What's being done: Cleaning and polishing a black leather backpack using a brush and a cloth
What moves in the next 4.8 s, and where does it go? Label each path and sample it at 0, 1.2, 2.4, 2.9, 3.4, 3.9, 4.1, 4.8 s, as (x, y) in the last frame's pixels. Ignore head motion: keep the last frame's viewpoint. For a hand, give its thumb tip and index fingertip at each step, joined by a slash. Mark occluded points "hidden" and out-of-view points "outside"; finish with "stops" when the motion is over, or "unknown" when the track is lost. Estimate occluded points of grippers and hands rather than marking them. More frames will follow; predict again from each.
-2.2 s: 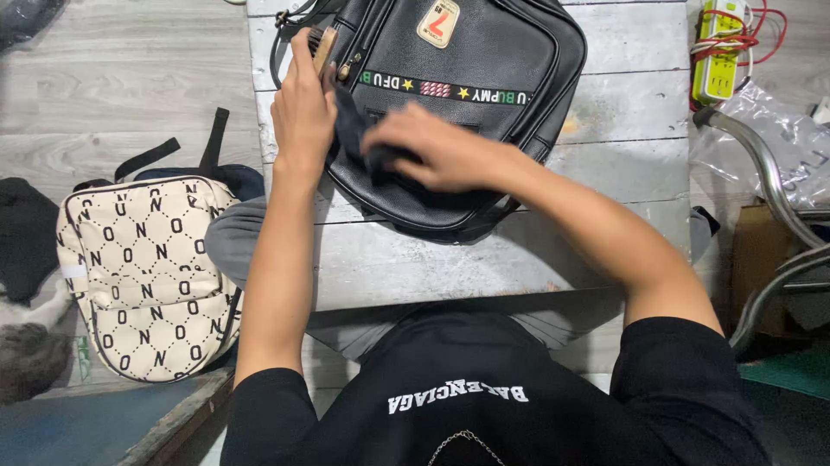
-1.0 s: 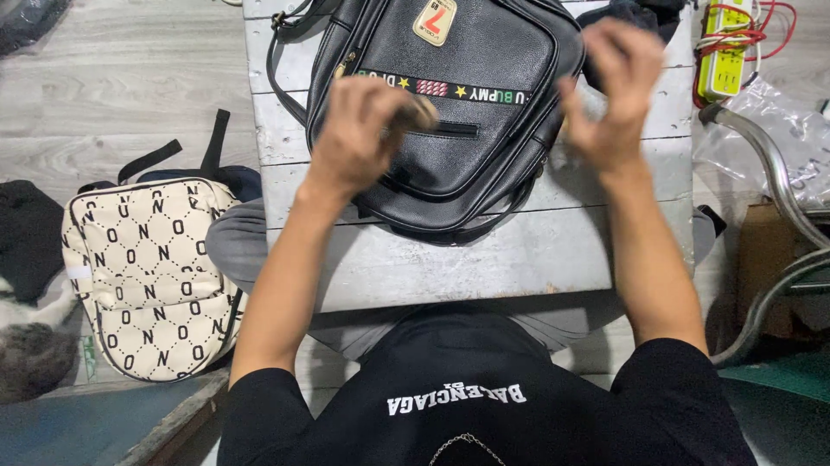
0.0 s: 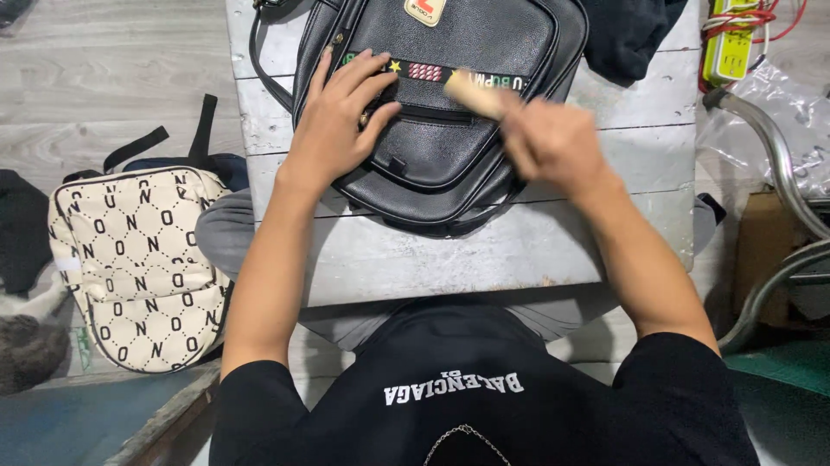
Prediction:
wooden brush: (488, 101) (444, 169) (399, 131) (383, 92) (422, 71) (425, 5) (436, 2) (523, 25)
left hand: (396, 107)/(397, 76) (367, 96)/(386, 64) (330, 77)/(336, 52) (314, 75)/(323, 20) (309, 89)/(332, 25) (323, 83)/(341, 38) (327, 84)/(340, 37) (331, 79)/(339, 33)
right hand: (512, 120)/(501, 101) (469, 192)/(453, 168) (429, 153)/(412, 118) (420, 137)/(395, 86) (450, 111)/(426, 66) (445, 32)/(441, 21) (456, 23)/(447, 5) (532, 55)/(532, 15)

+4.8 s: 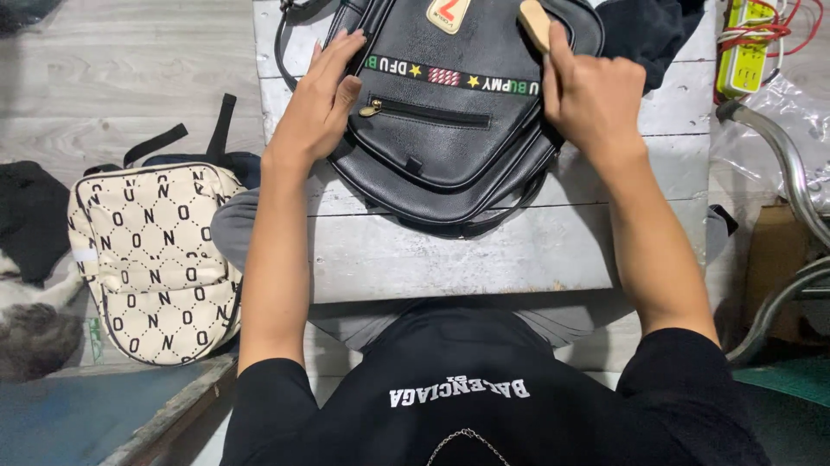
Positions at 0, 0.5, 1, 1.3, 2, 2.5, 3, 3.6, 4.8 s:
wooden brush: (543, 34) (490, 106) (461, 143) (529, 69) (453, 171) (478, 152) (510, 103) (454, 178) (453, 180)
left hand: (356, 81)/(365, 37) (357, 78)/(366, 36) (307, 35)/(310, 22) (298, 33)/(304, 53) (304, 22)/(302, 60) stops
right hand: (551, 62)/(553, 24) (510, 128)/(497, 118) (478, 160)/(467, 133) (538, 85)/(537, 63) (472, 184)/(452, 165) (495, 176)/(479, 137) (519, 126)/(520, 92) (474, 196)/(456, 165) (474, 194)/(453, 167)

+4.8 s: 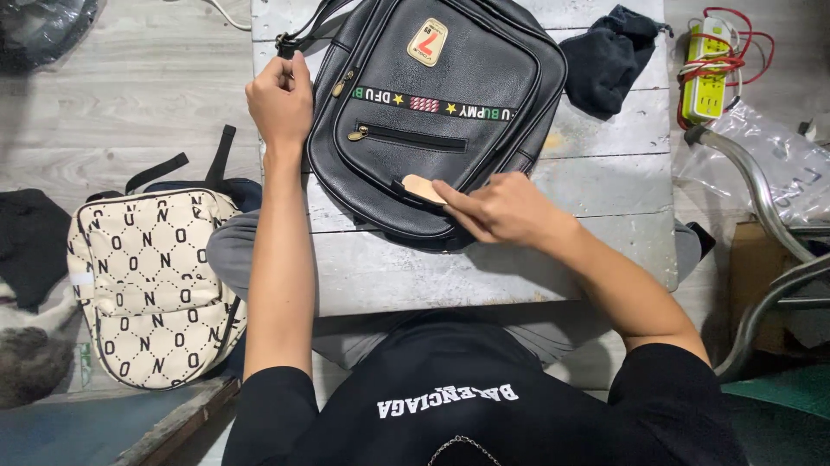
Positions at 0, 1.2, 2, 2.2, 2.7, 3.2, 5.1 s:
wooden brush: (434, 194) (463, 148) (454, 154) (455, 154) (445, 174) (436, 185) (457, 146)
right hand: (454, 207)/(434, 182) (483, 175)/(468, 137) (472, 171)/(456, 148) (472, 171)/(456, 149) (462, 187)/(443, 164) (453, 199)/(432, 175) (470, 166)/(460, 141)

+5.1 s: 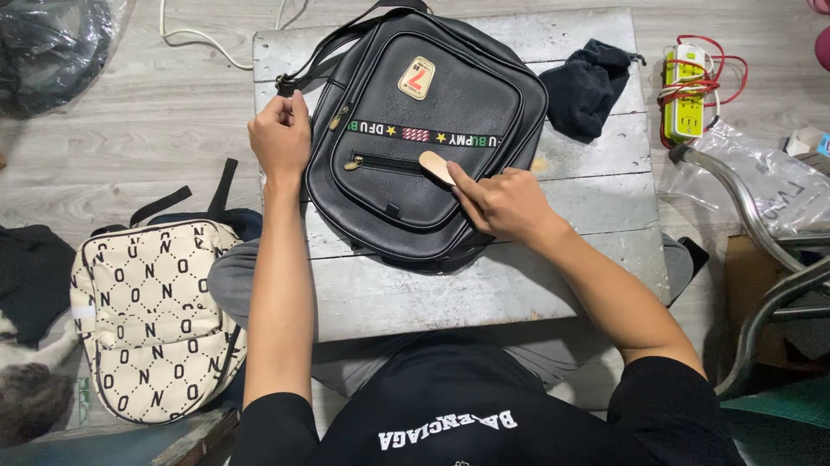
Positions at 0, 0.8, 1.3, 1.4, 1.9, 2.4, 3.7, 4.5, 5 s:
wooden brush: (447, 173) (433, 198) (431, 203) (430, 208) (443, 185) (463, 158) (441, 187) (452, 168) (440, 178)
right hand: (460, 192)/(450, 169) (455, 214)/(436, 189) (456, 215)/(443, 201) (453, 215)/(436, 197) (463, 197)/(443, 174) (477, 177)/(467, 158) (465, 194)/(457, 185) (474, 184)/(458, 167) (461, 185)/(448, 165)

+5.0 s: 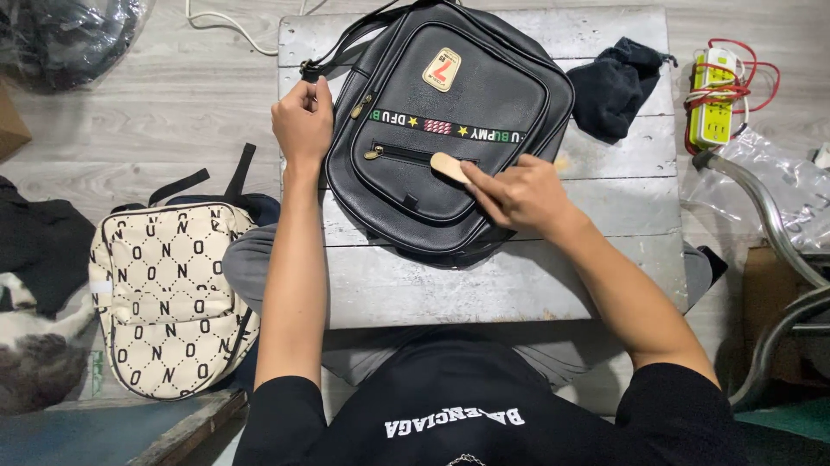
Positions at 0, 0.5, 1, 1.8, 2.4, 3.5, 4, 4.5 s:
wooden brush: (459, 172) (483, 149) (511, 124) (468, 166) (540, 101) (398, 110) (411, 132) (513, 214)
right hand: (481, 179)/(468, 159) (493, 160)/(485, 145) (514, 144)/(509, 127) (482, 172)/(470, 164) (533, 122)/(530, 104) (429, 116)/(418, 99) (428, 158)/(417, 139) (550, 223)/(536, 206)

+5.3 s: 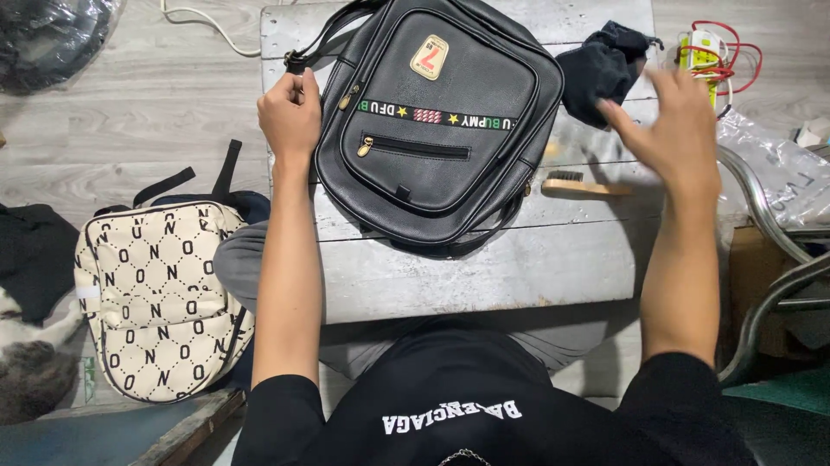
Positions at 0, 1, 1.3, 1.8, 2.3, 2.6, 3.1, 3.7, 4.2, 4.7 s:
dark cloth: (602, 73) (411, 197) (451, 89) (409, 34) (419, 36) (393, 152) (640, 59) (599, 61) stops
left hand: (308, 70)/(307, 101) (342, 89)/(317, 96) (344, 89)/(317, 97) (345, 89)/(319, 97) (344, 88)/(318, 97) (345, 88)/(318, 96) (338, 83)/(317, 96) (374, 155)/(361, 133) (375, 161)/(363, 144) (376, 164)/(373, 147)
right hand: (598, 109)/(631, 69) (429, 195)/(410, 171) (458, 118)/(446, 87) (425, 60)/(414, 41) (420, 60)/(412, 27) (399, 153)/(379, 131) (639, 53)/(661, 23) (587, 87)/(601, 48) stops

